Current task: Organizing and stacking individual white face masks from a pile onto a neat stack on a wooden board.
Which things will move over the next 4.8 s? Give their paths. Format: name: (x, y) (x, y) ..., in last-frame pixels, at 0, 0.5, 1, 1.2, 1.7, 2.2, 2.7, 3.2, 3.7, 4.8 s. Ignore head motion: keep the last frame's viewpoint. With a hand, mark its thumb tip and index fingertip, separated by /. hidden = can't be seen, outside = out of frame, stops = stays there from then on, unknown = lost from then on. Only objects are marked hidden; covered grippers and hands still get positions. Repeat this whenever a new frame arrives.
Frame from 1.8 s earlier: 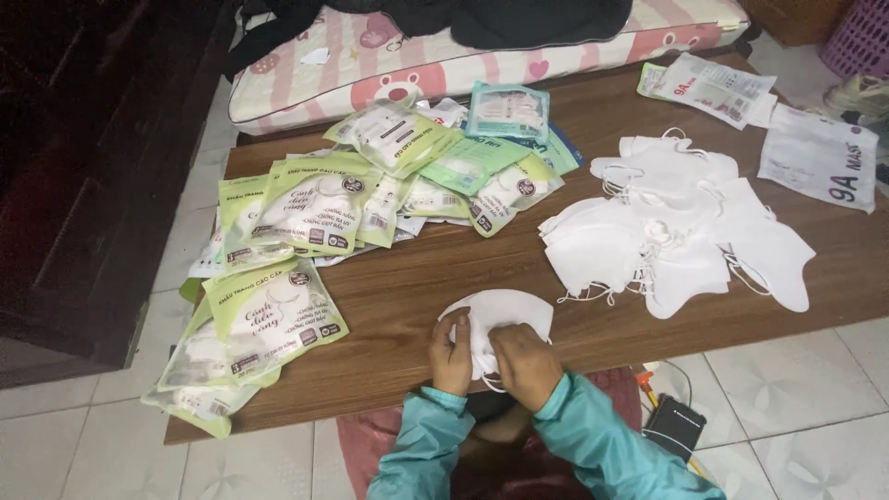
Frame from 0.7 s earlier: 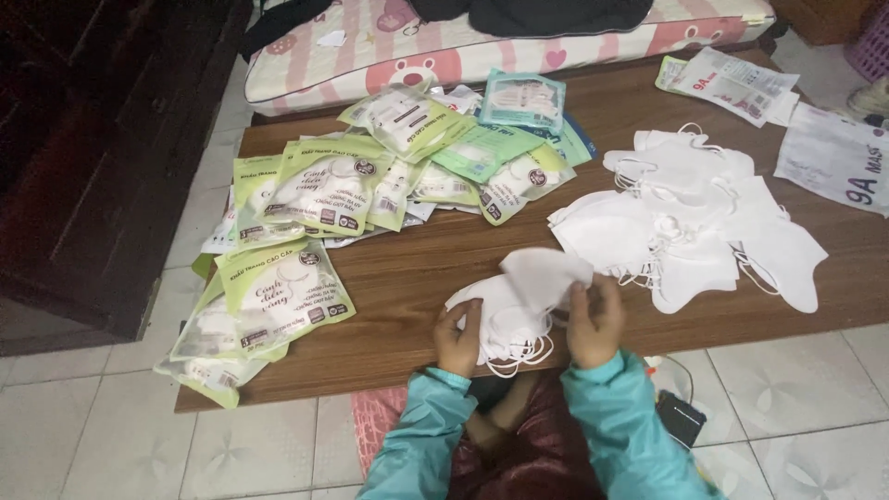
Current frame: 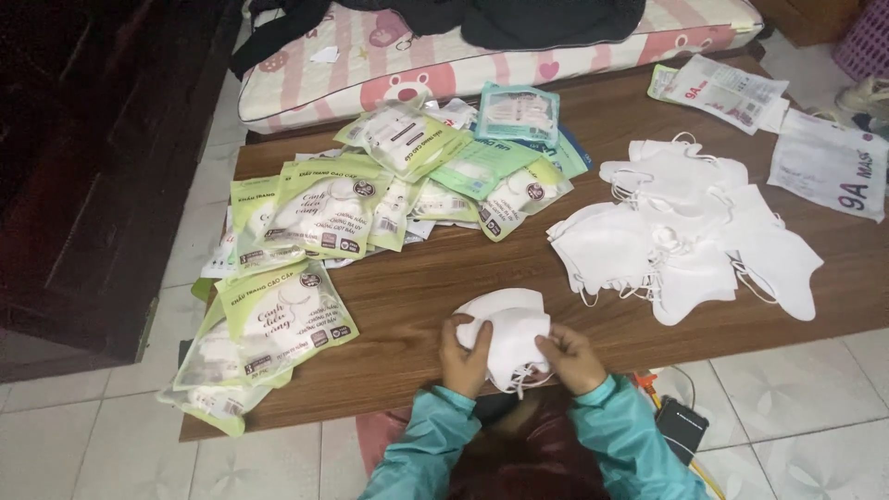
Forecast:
stack of white face masks: (500, 331) (504, 336) (504, 337) (504, 337) (502, 338) (506, 340) (503, 327) (507, 330) (508, 312) (500, 320)
white face mask: hidden (592, 246) (593, 244) (594, 245) (531, 336) hidden hidden hidden hidden hidden
white face mask: hidden hidden hidden hidden hidden (590, 248) (570, 269) (515, 336) hidden hidden
white face mask: hidden hidden hidden hidden hidden hidden hidden hidden (613, 236) (500, 313)
left hand: (489, 323)/(473, 320) (486, 328)/(489, 320) (486, 328)/(488, 320) (486, 327)/(488, 320) (479, 322)/(489, 321) (485, 324)/(487, 317) (486, 328)/(483, 308) (487, 325)/(488, 322) (489, 304)/(488, 302) (453, 307)/(464, 301)
right hand: (538, 339)/(536, 331) (612, 250)/(632, 218) (610, 251)/(622, 232) (609, 252)/(620, 242) (545, 325)/(552, 312) (596, 258)/(625, 222) (593, 259)/(598, 249) (574, 269)/(578, 258) (637, 235)/(651, 223) (543, 323)/(549, 310)

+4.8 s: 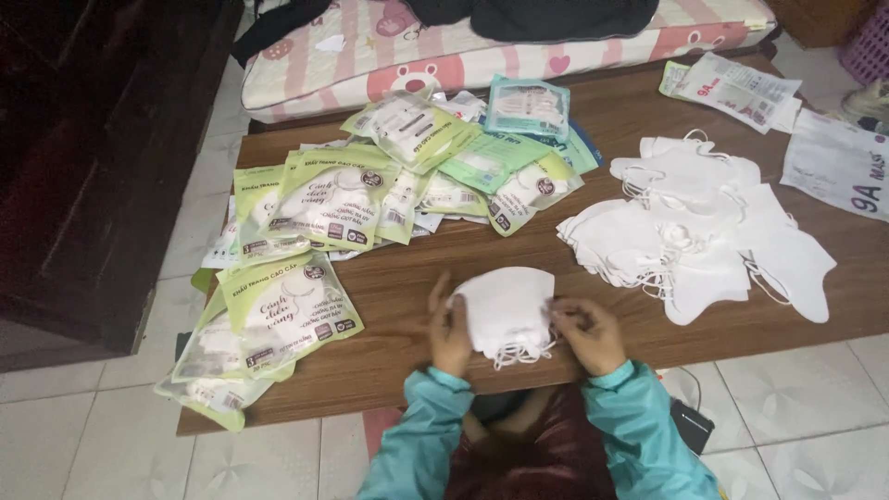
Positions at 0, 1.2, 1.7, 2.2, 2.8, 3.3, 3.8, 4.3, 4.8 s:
stack of white face masks: (506, 312) (483, 324) (493, 328) (498, 329) (485, 333) (488, 333) (486, 333) (484, 331) (490, 338)
white face mask: hidden hidden hidden hidden hidden (538, 259) (541, 257) (489, 321) hidden
left hand: (460, 298)/(470, 293) (453, 319)/(453, 310) (454, 318)/(468, 318) (447, 316)/(463, 317) (462, 323)/(427, 296) (466, 330)/(461, 307) (463, 326)/(459, 306) (459, 320)/(454, 310) (446, 320)/(460, 316)
right hand: (549, 316)/(555, 304) (557, 300)/(566, 298) (525, 313)/(522, 311) (558, 308)/(544, 307) (548, 292)/(544, 275) (526, 287)/(536, 271) (544, 277)/(547, 270) (491, 345)/(484, 333) (509, 330)/(526, 300)

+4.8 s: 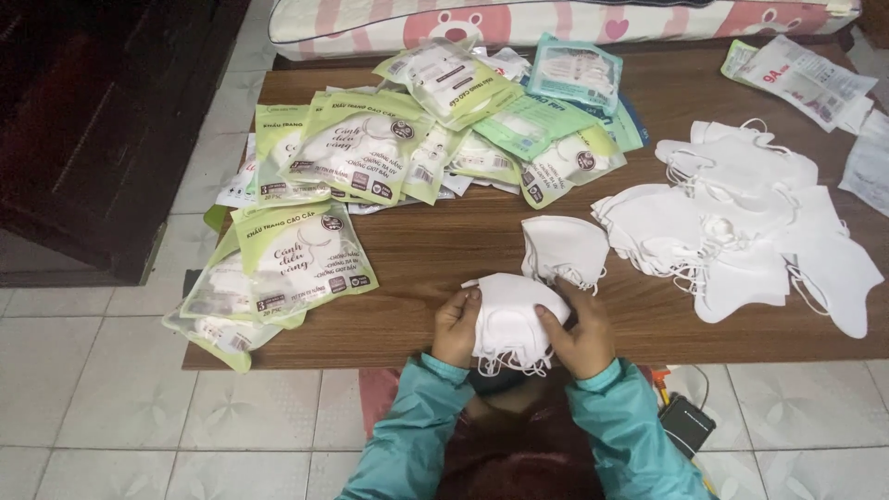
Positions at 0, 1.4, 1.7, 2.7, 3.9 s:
left hand: (470, 293)/(485, 290) (494, 304)/(475, 274) (494, 305)/(497, 293) (488, 303)/(481, 279) (491, 301)/(491, 288)
right hand: (536, 310)/(557, 282) (561, 288)/(565, 268) (552, 281)/(552, 267) stops

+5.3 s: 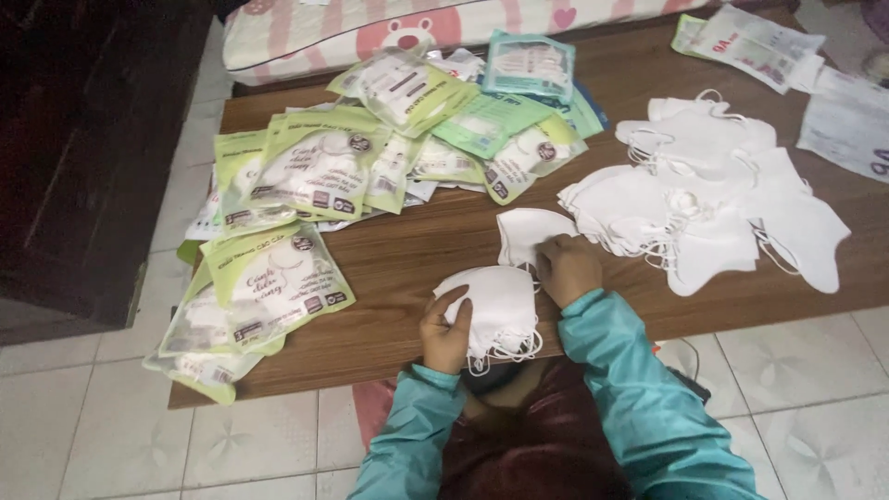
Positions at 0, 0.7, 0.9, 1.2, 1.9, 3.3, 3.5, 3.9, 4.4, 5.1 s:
stack of white face masks: (490, 310) (493, 312) (494, 311) (492, 313) (491, 313) (500, 312) (499, 312) (499, 296) (511, 291) (496, 279)
white face mask: hidden hidden (542, 239) (540, 240) (558, 232) hidden hidden hidden hidden hidden
white face mask: hidden hidden hidden hidden (524, 249) (552, 231) (502, 293) hidden hidden hidden
left hand: (470, 303)/(466, 287) (468, 299)/(465, 293) (468, 300)/(457, 284) (468, 303)/(467, 290) (469, 303)/(470, 291) (479, 306)/(477, 294) (474, 299)/(478, 293) (467, 288)/(463, 282) (483, 285)/(475, 279) (481, 286)/(476, 275)
right hand: (541, 258)/(539, 249) (521, 315)/(512, 306) (542, 276)/(545, 255) (552, 266)/(552, 252) (601, 235)/(587, 219) (578, 254)/(576, 242) (539, 302)/(535, 292) (503, 421)/(500, 416) (542, 411)/(539, 407) (655, 438)/(680, 448)

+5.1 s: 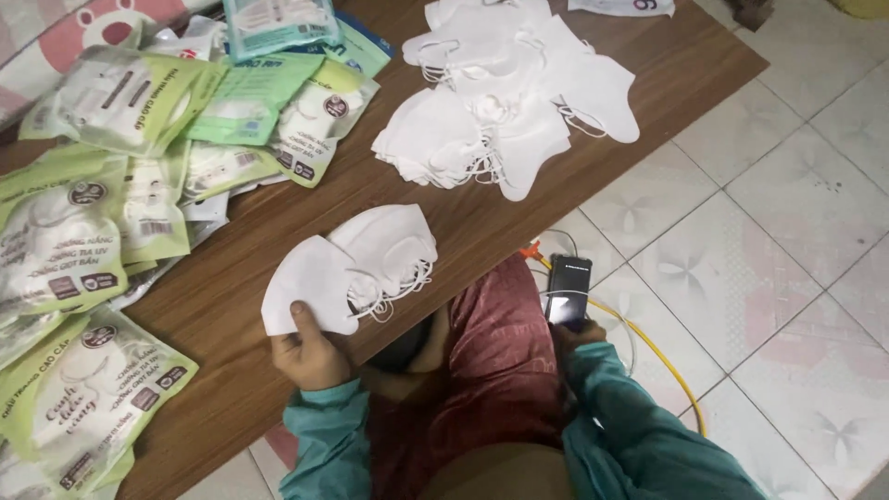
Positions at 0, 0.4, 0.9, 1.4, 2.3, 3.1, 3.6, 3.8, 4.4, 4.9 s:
stack of white face masks: (314, 287) (320, 288) (323, 287) (321, 285) (326, 298) (335, 314) (337, 328) (337, 329) (338, 326) (347, 326)
bunch of folded white face masks: (389, 247) (389, 247) (389, 247) (389, 247) (389, 247) (385, 231) (369, 249) (367, 256) stops
white face mask: hidden hidden hidden hidden hidden hidden (393, 232) (395, 231) (340, 315) hidden
left hand: (298, 304)/(289, 295) (304, 309)/(299, 294) (308, 307)/(302, 294) (308, 306)/(303, 293) (317, 305)/(278, 299) (308, 326)/(286, 315) (313, 330)/(282, 317) (314, 330)/(285, 315) (309, 325)/(287, 312) (308, 330)/(297, 312)
right hand: (556, 326)/(580, 322) (550, 304)/(587, 298) (550, 303)/(587, 292) (548, 302)/(589, 289) (574, 258)/(580, 242) (412, 262)/(406, 227) (395, 272)/(394, 235) (406, 258)/(397, 240) (330, 357)/(326, 337) (392, 266)/(392, 250)

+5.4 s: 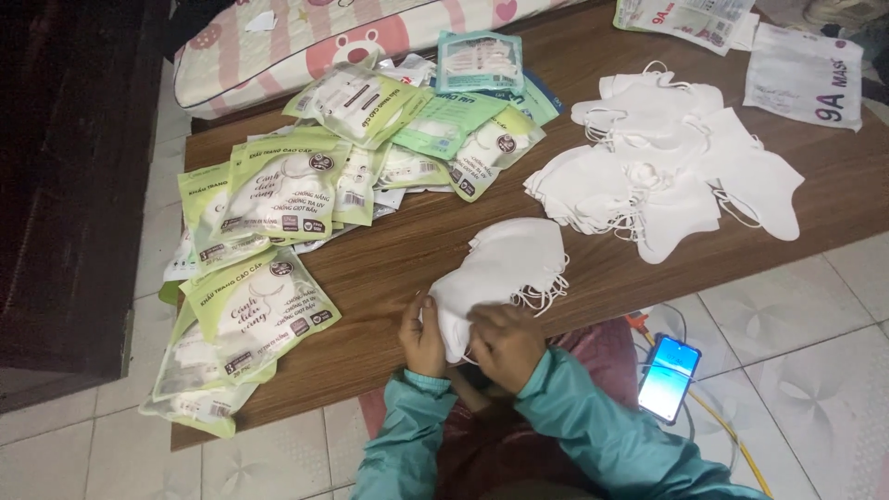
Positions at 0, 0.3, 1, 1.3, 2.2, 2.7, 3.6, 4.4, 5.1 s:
white face mask: hidden hidden (511, 260) (462, 306) hidden hidden hidden hidden hidden
white face mask: hidden hidden hidden hidden (523, 247) (474, 294) hidden hidden hidden
white face mask: hidden hidden hidden hidden hidden hidden (518, 248) (461, 309) hidden
white face mask: hidden hidden hidden hidden hidden hidden hidden (523, 248) (464, 307)
right hand: (471, 331)/(467, 320) (487, 318)/(485, 307) (541, 278)/(537, 268) (487, 328)/(477, 316) (525, 285)/(524, 266) (487, 318)/(482, 304) (514, 279)/(515, 275) (516, 290)/(514, 277) (475, 333)/(473, 329)

